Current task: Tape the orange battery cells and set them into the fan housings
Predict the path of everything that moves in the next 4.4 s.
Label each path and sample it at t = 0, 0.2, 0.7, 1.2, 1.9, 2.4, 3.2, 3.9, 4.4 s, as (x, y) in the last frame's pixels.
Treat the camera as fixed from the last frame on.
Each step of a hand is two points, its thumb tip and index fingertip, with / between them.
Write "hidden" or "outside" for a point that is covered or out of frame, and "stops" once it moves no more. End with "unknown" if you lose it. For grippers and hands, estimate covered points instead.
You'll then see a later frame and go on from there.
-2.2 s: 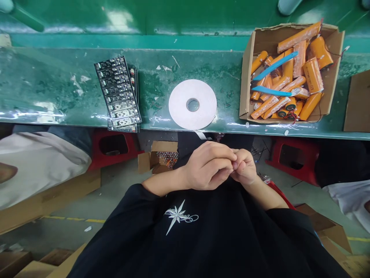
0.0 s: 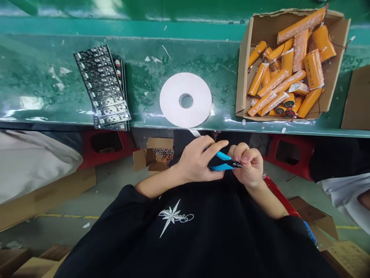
left hand: (223, 163)/(227, 144) (223, 161)/(227, 139) (221, 157)/(226, 139) (220, 155)/(225, 139) (220, 159)/(224, 143) (220, 158)/(227, 143) (221, 157)/(225, 143) (222, 158)/(226, 144) (224, 160)/(228, 144)
right hand: (243, 166)/(241, 167) (239, 169)/(240, 170) (240, 170)/(241, 170) (239, 169)/(241, 167) (236, 169)/(239, 170) (235, 172)/(238, 173) (235, 174)/(239, 176) (234, 174)/(239, 173) (235, 174)/(238, 177)

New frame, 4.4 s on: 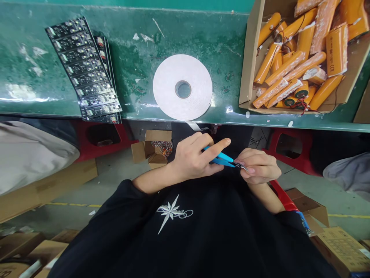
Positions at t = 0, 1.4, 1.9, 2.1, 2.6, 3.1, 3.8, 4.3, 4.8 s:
blue-handled wire cutters: (225, 161) (226, 157) (226, 156) (226, 155) (228, 155) (228, 156) (226, 153) (227, 154) (225, 152)
left hand: (225, 156)/(230, 140) (223, 155)/(229, 134) (222, 157)/(228, 134) (222, 155)/(228, 132) (221, 152)/(227, 134) (222, 155)/(227, 136) (220, 152)/(219, 140) (220, 151)/(219, 143) (217, 151)/(211, 148)
right hand: (238, 172)/(241, 176) (243, 170)/(243, 166) (249, 156)/(246, 159) (246, 159)/(245, 160) (244, 164)/(242, 163) (243, 163)/(245, 162) (246, 163)/(245, 161) (246, 163)/(242, 163) (243, 159)/(240, 159)

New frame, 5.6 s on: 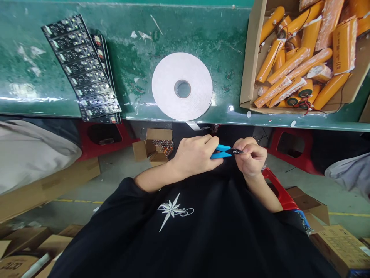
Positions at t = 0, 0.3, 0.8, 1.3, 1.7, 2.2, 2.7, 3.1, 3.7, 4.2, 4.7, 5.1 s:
blue-handled wire cutters: (224, 151) (223, 151) (224, 152) (223, 151) (223, 152) (224, 152) (224, 155) (225, 157) (224, 159) (223, 156) stops
left hand: (217, 154)/(210, 148) (217, 153)/(210, 149) (217, 154)/(210, 148) (216, 153)/(210, 148) (217, 152)/(211, 147) (216, 153)/(210, 147) (218, 152)/(210, 151) (225, 149)/(209, 153) (223, 149)/(209, 156) (223, 148)/(206, 152) (220, 151)/(209, 151) (214, 153)/(206, 153)
right hand: (240, 155)/(239, 156) (240, 156)/(238, 156) (240, 156)/(238, 155) (239, 156)/(240, 154) (239, 156)/(239, 155) (238, 156)/(240, 156) (237, 161)/(239, 160) (238, 170)/(244, 166) (236, 169)/(240, 177) (237, 166)/(239, 168) (236, 163)/(238, 166) (234, 163)/(236, 165)

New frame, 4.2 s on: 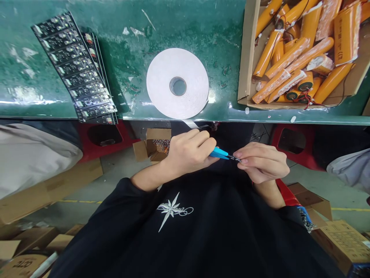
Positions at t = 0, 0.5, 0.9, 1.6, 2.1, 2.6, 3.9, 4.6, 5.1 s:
blue-handled wire cutters: (221, 154) (222, 154) (219, 154) (222, 156) (223, 158) (220, 153) (222, 154) (277, 52) (277, 52)
white tape roll: (177, 84) (177, 84) (177, 84) (177, 84) (177, 84) (177, 84) (177, 84) (177, 84) (185, 89)
left hand: (221, 146)/(205, 150) (219, 149)/(207, 149) (213, 151)/(205, 151) (221, 149)/(208, 153) (221, 150)/(207, 155) (228, 171)/(234, 144) (228, 163)/(235, 152) (260, 93)/(263, 57) (188, 126)/(187, 99)
right hand: (235, 163)/(237, 166) (234, 161)/(236, 164) (233, 161)/(234, 163) (238, 173)/(241, 168) (237, 172)/(240, 172) (229, 161)/(229, 165) (229, 171)/(236, 167) (249, 182)/(242, 183) (233, 154)/(238, 132)

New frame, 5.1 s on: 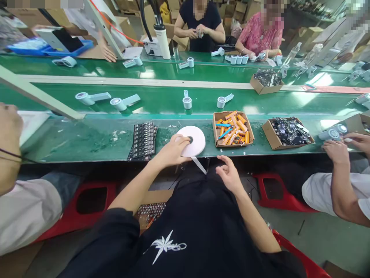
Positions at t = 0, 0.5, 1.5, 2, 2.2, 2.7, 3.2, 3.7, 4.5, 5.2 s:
white tape roll: (190, 141) (176, 135) (199, 147) (202, 149) (202, 148) (200, 148) (172, 141) (169, 150) stops
orange battery cell: hidden hidden (223, 136) (221, 137) (226, 133) (231, 132) (260, 126) (273, 132) (265, 102) hidden
light blue fan housing: (223, 100) (223, 100) (223, 100) (223, 100) (223, 100) (223, 100) (223, 100) (223, 100) (246, 104) (247, 101)
left hand: (190, 157)/(191, 145) (182, 144)/(177, 133) (192, 150)/(201, 141) (196, 150)/(205, 143) (202, 153)/(206, 141) (206, 150)/(210, 138) (180, 146)/(182, 134) (256, 112)/(251, 109) (239, 110)/(242, 111) (249, 104)/(250, 105)
right hand: (216, 165)/(217, 156) (215, 149)/(215, 149) (220, 136)/(221, 132) (218, 136)/(220, 133) (227, 128)/(230, 125) (224, 140)/(237, 130) (263, 129)/(262, 128) (262, 140)/(267, 140) (270, 95)/(269, 94) (247, 109)/(247, 111)

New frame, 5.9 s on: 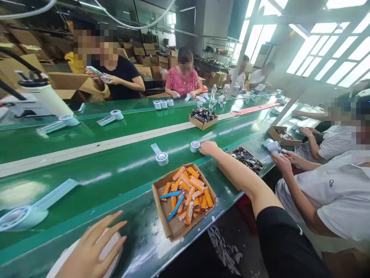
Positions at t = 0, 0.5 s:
light blue fan housing: (196, 146) (169, 174)
left hand: (122, 235)/(129, 224) outside
right hand: (199, 151)/(201, 148) (161, 270)/(174, 261)

